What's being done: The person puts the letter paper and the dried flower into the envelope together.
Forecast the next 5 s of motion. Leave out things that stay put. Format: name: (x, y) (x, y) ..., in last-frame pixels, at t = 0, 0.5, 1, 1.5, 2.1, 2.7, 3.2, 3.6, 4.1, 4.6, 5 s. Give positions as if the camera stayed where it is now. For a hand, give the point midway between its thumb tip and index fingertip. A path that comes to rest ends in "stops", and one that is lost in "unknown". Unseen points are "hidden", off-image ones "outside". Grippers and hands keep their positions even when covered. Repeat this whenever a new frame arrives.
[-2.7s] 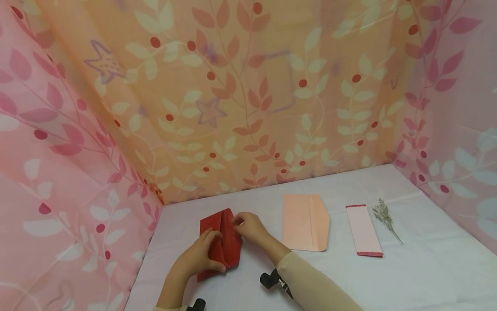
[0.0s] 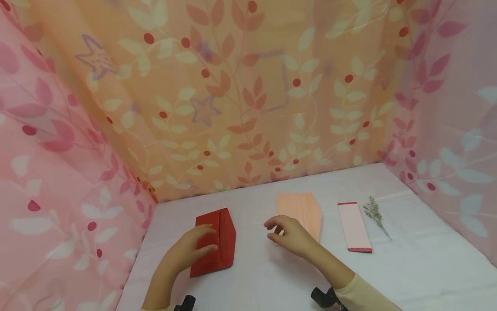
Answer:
left hand: (214, 243) (239, 245) (268, 240) (288, 231) (300, 221) (302, 220) (302, 219) (301, 217) (305, 221) (305, 230) (304, 231)
right hand: (265, 234) (293, 223) (309, 217) (312, 215) (313, 216) (313, 220) (313, 224) stops

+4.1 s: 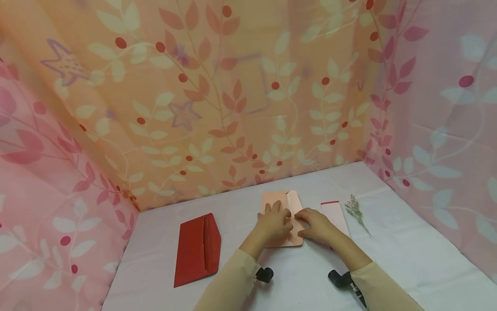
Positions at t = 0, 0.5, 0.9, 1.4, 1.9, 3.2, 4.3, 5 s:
peach envelope: (283, 219) (283, 219) (283, 219) (282, 219) (284, 219) (284, 221) (280, 227) (278, 233)
left hand: (289, 222) (288, 231) (287, 232) (287, 232) (288, 233) (286, 232) (283, 240) (282, 247)
right hand: (296, 226) (297, 225) (297, 225) (296, 225) (302, 220) (340, 219) (339, 221) (339, 231)

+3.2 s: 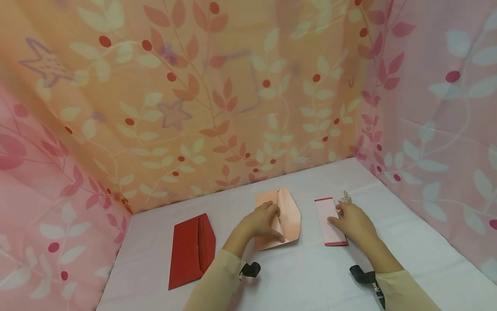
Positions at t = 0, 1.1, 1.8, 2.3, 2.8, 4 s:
peach envelope: (277, 219) (274, 226) (272, 232) (268, 237) stops
folded pink letter paper with red edges: (330, 221) (327, 222) (325, 223) (326, 224) (326, 220) (307, 217)
left hand: (281, 230) (278, 239) (276, 246) (271, 251) stops
right hand: (333, 216) (333, 218) (332, 227) (332, 225) (332, 222) (313, 216)

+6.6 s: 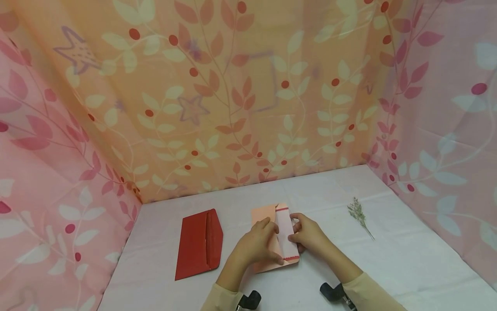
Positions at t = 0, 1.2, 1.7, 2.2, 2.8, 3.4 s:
right hand: (289, 228) (284, 230) (282, 232) (279, 224) stops

